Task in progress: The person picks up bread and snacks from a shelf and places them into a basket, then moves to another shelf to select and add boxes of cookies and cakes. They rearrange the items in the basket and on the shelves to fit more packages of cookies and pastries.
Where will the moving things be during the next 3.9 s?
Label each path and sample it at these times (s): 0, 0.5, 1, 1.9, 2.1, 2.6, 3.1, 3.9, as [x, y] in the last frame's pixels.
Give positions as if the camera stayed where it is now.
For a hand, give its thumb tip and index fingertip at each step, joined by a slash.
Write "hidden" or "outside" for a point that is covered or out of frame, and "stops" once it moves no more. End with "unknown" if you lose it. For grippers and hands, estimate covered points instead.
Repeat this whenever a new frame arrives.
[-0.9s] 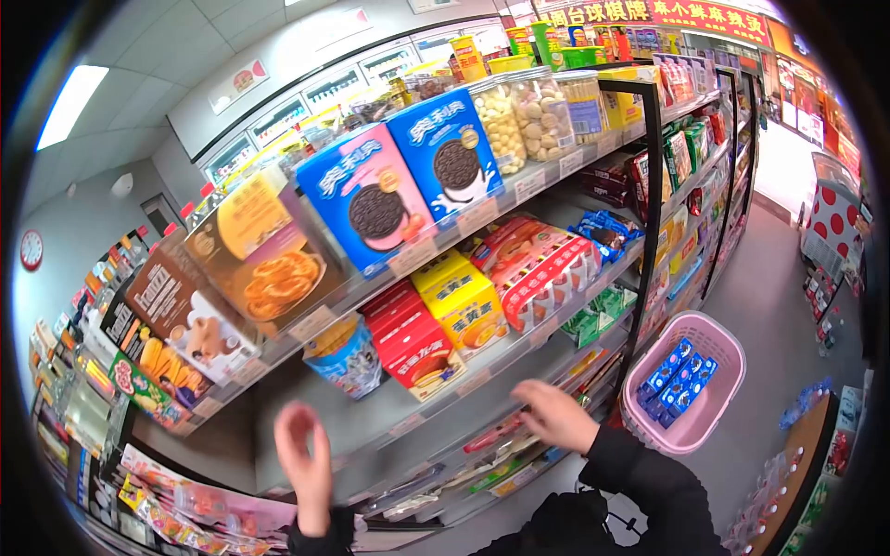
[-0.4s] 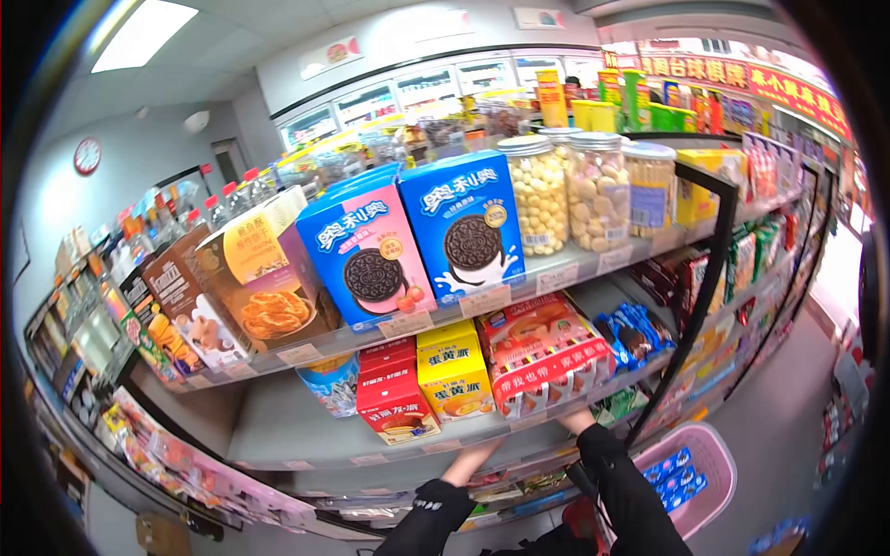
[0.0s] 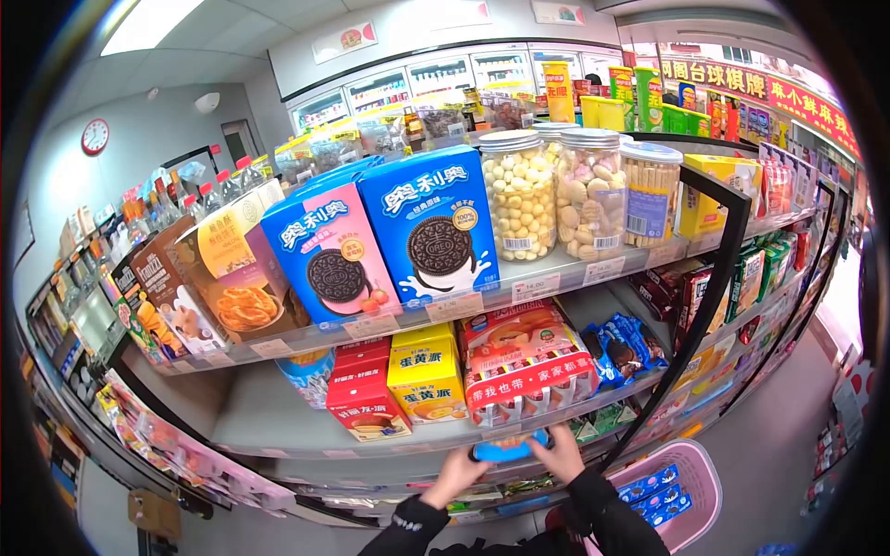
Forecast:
blue snack tub with yellow-pictured lid: [509, 448] [368, 518] [278, 397] [302, 385] stops
left hand: [491, 465]/[482, 440] [368, 544]/[341, 501] [278, 426]/[265, 392] [298, 417]/[287, 386] [275, 450]/[258, 422] [422, 490]/[426, 478] [447, 505]/[450, 493] [437, 516]/[439, 502]
right hand: [529, 444]/[534, 424] [423, 529]/[412, 491] [304, 471]/[293, 423] [307, 471]/[310, 430] [368, 505]/[365, 479] [506, 404]/[512, 382] [495, 394]/[499, 375] [517, 430]/[512, 420]

